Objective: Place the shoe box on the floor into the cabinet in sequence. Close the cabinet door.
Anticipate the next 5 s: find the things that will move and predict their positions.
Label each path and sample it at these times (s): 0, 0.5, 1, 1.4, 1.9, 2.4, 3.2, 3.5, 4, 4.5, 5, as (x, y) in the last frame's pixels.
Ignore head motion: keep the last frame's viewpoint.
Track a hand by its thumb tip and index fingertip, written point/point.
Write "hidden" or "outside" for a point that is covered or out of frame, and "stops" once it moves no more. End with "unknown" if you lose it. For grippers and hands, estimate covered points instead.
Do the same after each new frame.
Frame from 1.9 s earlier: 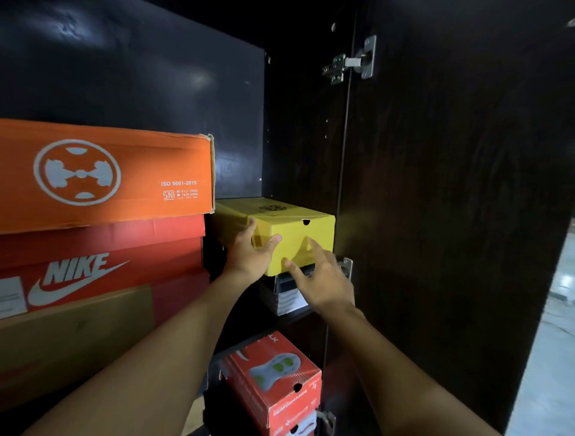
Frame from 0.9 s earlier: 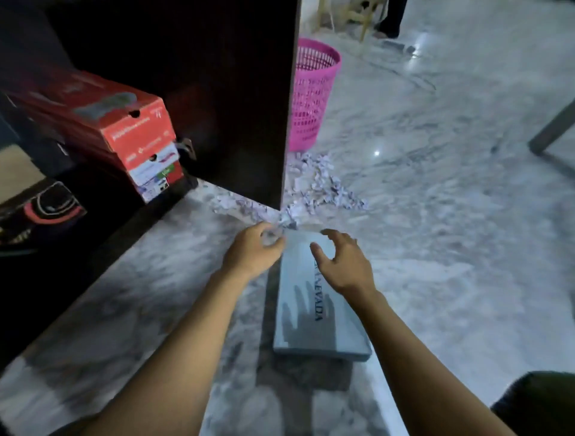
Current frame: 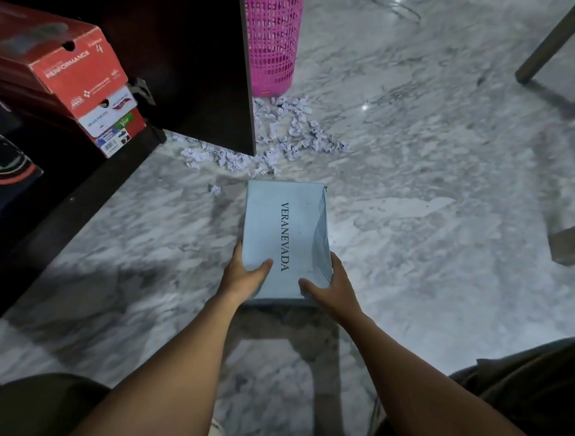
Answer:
light blue shoe box: (285, 241) (208, 206) outside hidden hidden hidden hidden hidden hidden hidden hidden
dark wooden cabinet door: (189, 67) (189, 67) (189, 67) (189, 67) (189, 67) (189, 67) (189, 67) (189, 67) outside hidden hidden
left hand: (272, 258)/(250, 240) (210, 231)/(177, 213) (60, 53)/(5, 5) unknown
right hand: (299, 282)/(320, 252) (242, 239)/(262, 199) (164, 107)/outside unknown

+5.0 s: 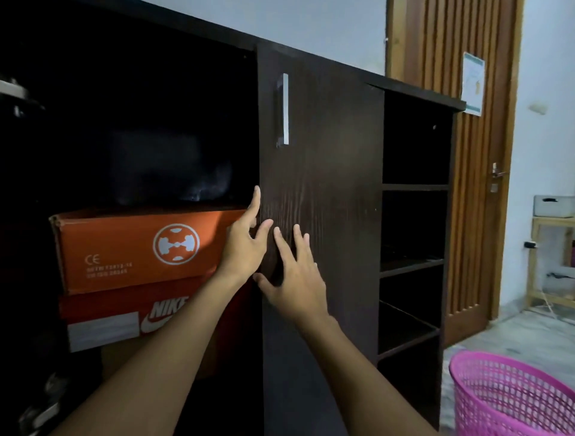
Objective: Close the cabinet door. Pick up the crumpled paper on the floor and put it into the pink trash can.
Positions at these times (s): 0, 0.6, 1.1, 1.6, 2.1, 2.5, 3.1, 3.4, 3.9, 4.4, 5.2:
dark wooden cabinet door: (322, 261) (319, 255) outside stops
dark wooden cabinet door: outside outside outside outside outside (169, 322) (149, 286) (143, 268) (143, 268) (143, 268) hidden
left hand: (269, 223)/(254, 186) (258, 223)/(245, 190) (192, 254)/(200, 253) unknown
right hand: (256, 273)/(279, 227) (249, 271)/(272, 234) (242, 275)/(235, 266) outside outside/(13, 419) (240, 370)/(248, 291) (242, 301)/(247, 253) (241, 303)/(245, 255) (391, 378)/(391, 347) outside outside

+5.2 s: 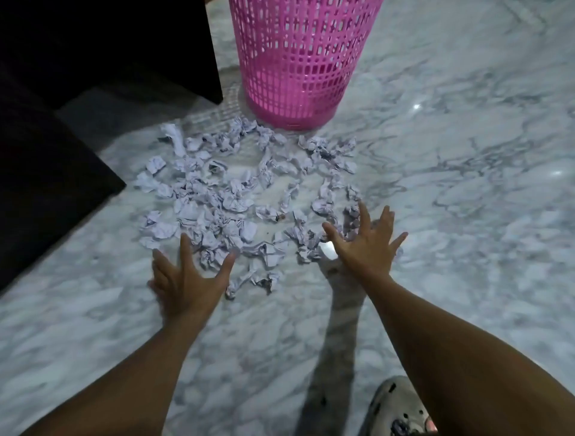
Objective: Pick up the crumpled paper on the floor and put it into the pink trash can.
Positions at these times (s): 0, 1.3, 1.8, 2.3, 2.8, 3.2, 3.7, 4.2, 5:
handful of crumpled white paper: (247, 256) (247, 256) (241, 251) (248, 250) (244, 246) (243, 248) (242, 240) (257, 231) (271, 255)
handful of crumpled white paper: (310, 241) (285, 250) (294, 235) (287, 222) (281, 230) (276, 238) (278, 236) (304, 213) (308, 255)
left hand: (234, 253)/(184, 234) (216, 284)/(204, 271) (276, 274)/(235, 220) (260, 259)/(254, 241) (251, 251)/(247, 243) (248, 248)/(246, 238) (246, 240)/(244, 237) (267, 230)/(263, 217) (284, 255)/(280, 256)
right hand: (326, 225)/(362, 202) (279, 261)/(284, 243) (293, 244)/(295, 229) (284, 224)/(289, 212) (274, 239)/(271, 208) (262, 239)/(265, 221) (267, 234)/(270, 225) (296, 213)/(293, 205) (300, 263)/(304, 253)

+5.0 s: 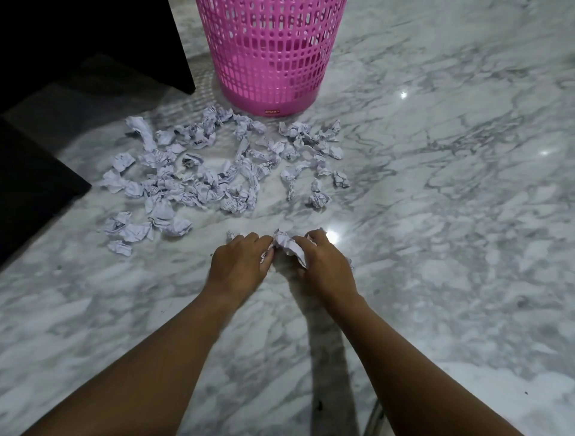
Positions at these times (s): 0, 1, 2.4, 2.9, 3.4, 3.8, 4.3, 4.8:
handful of crumpled white paper: (256, 252) (240, 182) (252, 17) hidden hidden hidden hidden hidden
handful of crumpled white paper: (296, 249) (307, 172) (275, 19) hidden hidden hidden hidden hidden
handful of crumpled white paper: (146, 227) (146, 227) (146, 227) (146, 227) (146, 227) (146, 227) (155, 212) (167, 205)
handful of crumpled white paper: (229, 195) (229, 195) (229, 195) (229, 195) (229, 195) (229, 195) (202, 193) (203, 196)
left hand: (270, 250)/(265, 252) (260, 172)/(254, 168) outside (233, 119)/(228, 106) (215, 217)/(207, 199) (186, 226)/(134, 202) (186, 223)/(139, 194) (179, 214)/(175, 184)
right hand: (287, 257)/(291, 247) (292, 176)/(292, 173) outside (243, 191)/(255, 170) (232, 280)/(245, 250) (259, 216)/(256, 208) (189, 204)/(189, 179) (200, 201)/(200, 198)

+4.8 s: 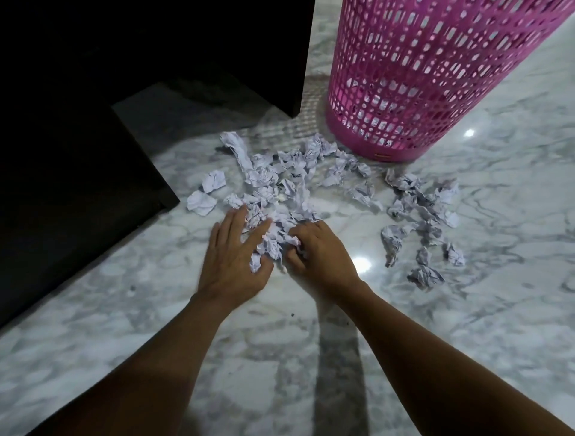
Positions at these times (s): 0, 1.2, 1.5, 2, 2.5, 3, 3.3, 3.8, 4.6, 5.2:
handful of crumpled white paper: (256, 245) (253, 237) (251, 238) (224, 165) (249, 184) (259, 201) (256, 201) (205, 177) (213, 192) (218, 195)
handful of crumpled white paper: (295, 241) (285, 216) (281, 227) (289, 194) (303, 209) (302, 235) (294, 238) (296, 213) (265, 215) (274, 211)
left hand: (265, 256)/(266, 219) (268, 246)/(262, 231) (267, 250)/(260, 244) (241, 180)/(231, 173) (260, 203)/(269, 195) (273, 211)/(271, 209) (270, 214)/(262, 219) (225, 176)/(223, 186) (233, 199)/(228, 198) (233, 205)/(228, 206)
right hand: (290, 246)/(290, 241) (276, 220)/(270, 209) (278, 229)/(272, 220) (288, 207)/(282, 182) (304, 225)/(301, 196) (285, 235)/(286, 219) (286, 239)/(282, 229) (293, 203)/(292, 194) (252, 237)/(262, 186) (262, 203)/(265, 207)

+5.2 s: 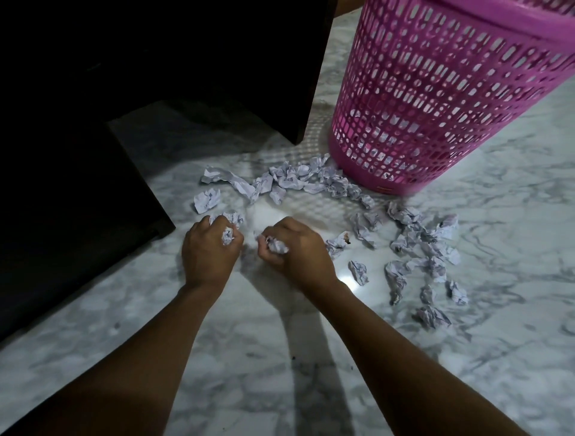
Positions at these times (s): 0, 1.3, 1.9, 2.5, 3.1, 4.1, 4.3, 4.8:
handful of crumpled white paper: (225, 233) (303, 148) outside hidden hidden hidden hidden hidden
handful of crumpled white paper: (279, 245) (428, 169) outside hidden hidden hidden hidden hidden
crumpled white paper piece: (396, 280) (396, 280) (396, 280) (396, 280) (396, 280) (396, 280) (399, 274) (396, 264)
crumpled white paper wad: (432, 316) (432, 316) (432, 316) (432, 316) (432, 316) (432, 316) (436, 307) (449, 293)
left hand: (232, 233)/(226, 234) (314, 150)/(302, 168) outside outside/(503, 13) (380, 279)/(345, 248) (380, 277)/(379, 276) (409, 289)/(393, 258) (391, 276)/(384, 273)
right hand: (265, 235)/(267, 238) (398, 151)/(399, 151) outside outside (451, 334)/(469, 319) (471, 325)/(458, 311) (419, 308)/(429, 293) (462, 295)/(462, 281)

